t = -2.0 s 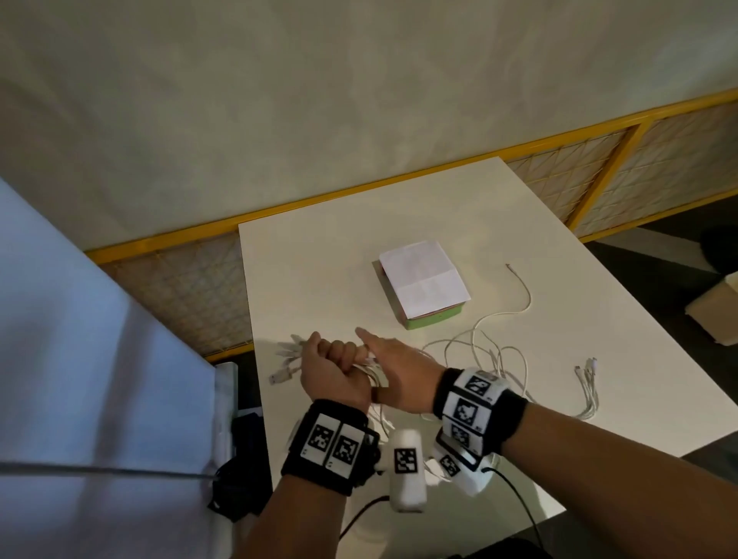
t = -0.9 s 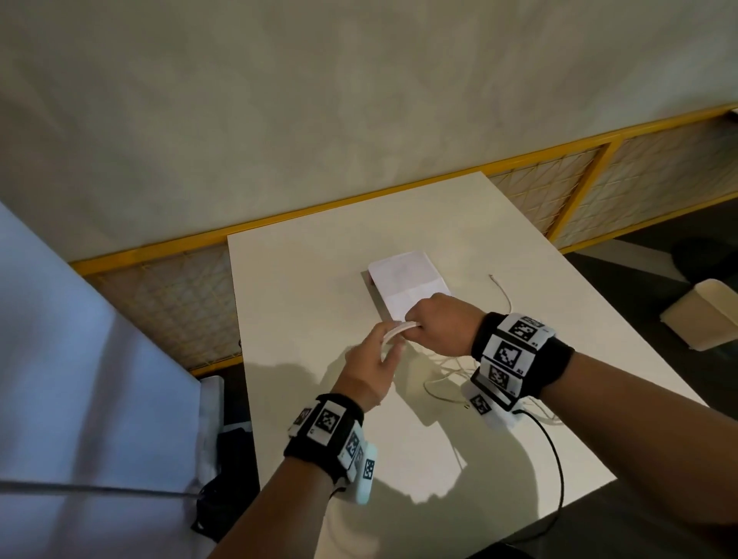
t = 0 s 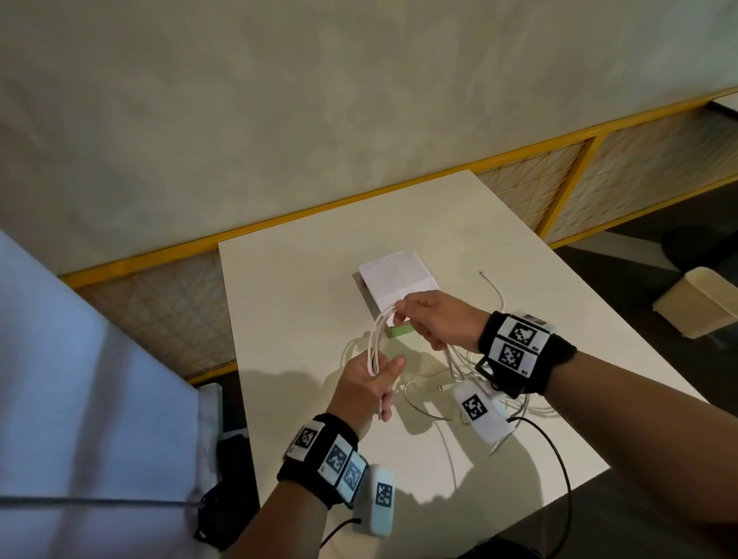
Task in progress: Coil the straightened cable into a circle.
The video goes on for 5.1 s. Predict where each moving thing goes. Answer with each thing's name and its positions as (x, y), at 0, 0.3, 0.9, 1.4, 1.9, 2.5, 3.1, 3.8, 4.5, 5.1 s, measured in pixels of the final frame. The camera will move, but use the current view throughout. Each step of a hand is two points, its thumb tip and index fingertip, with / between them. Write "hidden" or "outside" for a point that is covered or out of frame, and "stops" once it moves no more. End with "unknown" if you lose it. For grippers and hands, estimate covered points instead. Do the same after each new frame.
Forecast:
bundle of white cables: (379, 328) (381, 333) (375, 331) (373, 337) (384, 344) (390, 342) (388, 354) (374, 325) (357, 347) (385, 340)
left hand: (402, 359)/(383, 374) (394, 349)/(391, 371) (392, 351)/(382, 369) (416, 367)/(399, 345) (416, 356)/(405, 366) (408, 346)/(398, 365) (419, 352)/(406, 365) (398, 319)/(385, 337) (388, 359)/(366, 357) (419, 371)/(400, 372)
right hand: (395, 301)/(398, 327) (406, 296)/(401, 321) (395, 303)/(393, 328) (380, 304)/(392, 327) (379, 282)/(401, 313) (386, 279)/(395, 318) (381, 275)/(410, 295) (382, 418)/(370, 404) (406, 338)/(415, 325) (406, 328)/(376, 282)

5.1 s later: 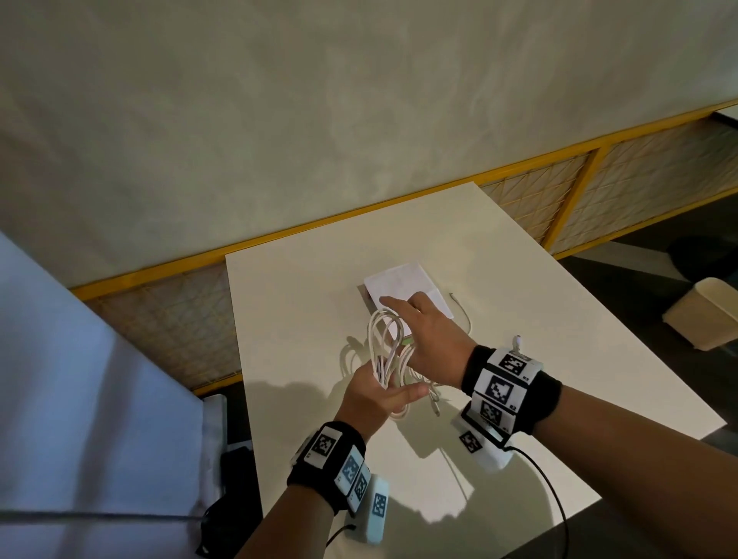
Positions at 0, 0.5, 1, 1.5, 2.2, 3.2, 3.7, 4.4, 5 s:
bundle of white cables: (390, 355) (403, 370) (398, 354) (394, 348) (380, 342) (357, 352) (387, 369) (408, 378) (404, 370)
left hand: (424, 387)/(405, 387) (425, 395)/(411, 403) (429, 382)/(428, 383) (426, 368)/(415, 349) (412, 358)/(402, 360) (386, 349)/(368, 371) (418, 394)/(388, 396) (438, 409)/(420, 400) (433, 397)/(421, 376)
right hand: (411, 343)/(381, 297) (427, 337)/(398, 321) (411, 338)/(386, 320) (396, 338)/(374, 321) (387, 323)/(375, 302) (418, 365)/(424, 362) (429, 357)/(413, 340) (431, 362)/(408, 317) (429, 361)/(401, 341)

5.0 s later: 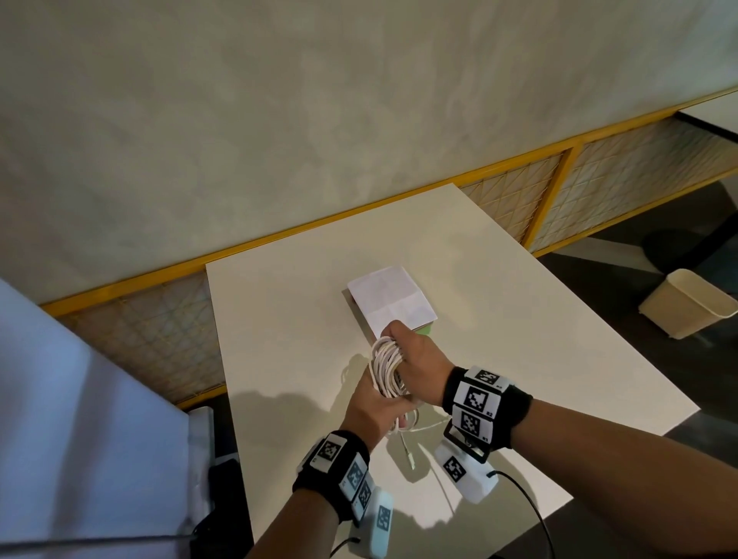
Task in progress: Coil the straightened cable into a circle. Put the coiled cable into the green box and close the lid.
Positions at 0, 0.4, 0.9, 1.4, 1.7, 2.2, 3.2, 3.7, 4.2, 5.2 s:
bundle of white cables: (389, 373) (383, 366) (383, 357) (380, 354) (380, 359) (377, 363) (359, 359) (353, 370) (391, 401) (350, 396)
left hand: (418, 399)/(406, 379) (408, 391)/(403, 380) (405, 376)/(390, 367) (406, 373)/(394, 367) (414, 379)/(407, 366) (407, 375)/(404, 384) (383, 348)/(377, 355) (378, 359)/(369, 378) (417, 403)/(411, 401) (372, 395)/(371, 405)
right hand: (413, 363)/(385, 344) (401, 364)/(378, 341) (400, 350)/(380, 325) (399, 350)/(378, 327) (391, 348)/(376, 332) (388, 337)/(371, 326) (381, 430)/(387, 447) (408, 392)/(421, 389) (393, 389)/(388, 368) (417, 375)/(413, 359)

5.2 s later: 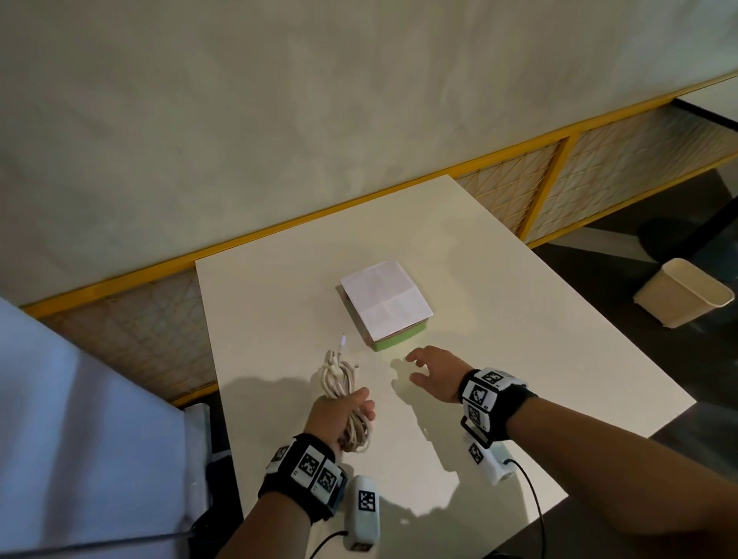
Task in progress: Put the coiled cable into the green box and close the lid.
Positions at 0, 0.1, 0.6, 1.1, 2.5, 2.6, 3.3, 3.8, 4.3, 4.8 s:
bundle of white cables: (344, 398) (333, 390) (344, 328) (356, 325) (413, 379) (414, 378) (424, 351) (416, 353) (404, 347) (403, 347)
green box drawer: (400, 337) (400, 337) (400, 337) (408, 341) (413, 351) stops
left hand: (367, 396)/(366, 406) (354, 387)/(351, 397) (359, 325)/(356, 340) (375, 334)/(376, 343) (390, 397)/(396, 382) (392, 395)/(399, 380) (425, 369)/(430, 305) (382, 338)/(366, 316) (397, 364)/(365, 319) (397, 361)/(364, 319)
right hand: (412, 374)/(408, 358) (418, 370)/(413, 351) (422, 363)/(407, 325) (419, 351)/(413, 339) (415, 395)/(405, 343) (415, 391)/(411, 360) (434, 358)/(443, 356) (441, 354)/(448, 354) (423, 352)/(428, 344) (421, 359)/(427, 351)

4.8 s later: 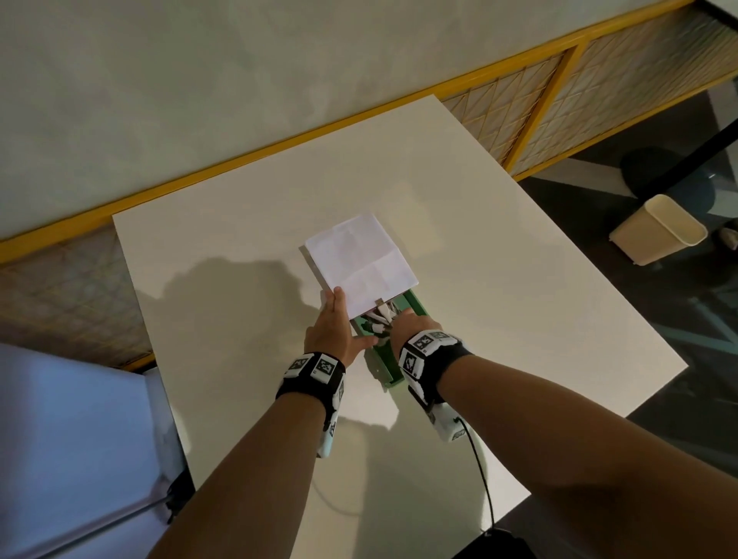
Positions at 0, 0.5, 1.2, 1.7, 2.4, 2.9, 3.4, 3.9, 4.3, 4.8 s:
green box drawer: (389, 341) (389, 341) (389, 341) (389, 341) (392, 331) (388, 333) (393, 331) (391, 328) (385, 322) (372, 314)
left hand: (375, 339)/(335, 289) (376, 343)/(334, 288) (373, 319)/(338, 291) (386, 318)/(339, 290) (374, 312)/(338, 289) (373, 322)/(337, 289) (373, 323)/(337, 289) (360, 314)/(336, 287) (339, 326)/(342, 296) (338, 329)/(342, 295)
right hand: (403, 336)/(410, 325) (405, 331)/(410, 323) (405, 329)/(407, 323) (401, 330)/(412, 314) (384, 341)/(392, 304) (411, 329)/(398, 311) (427, 366)/(418, 347) (411, 350)/(413, 339) (408, 330)/(405, 295) (391, 306)/(390, 274)

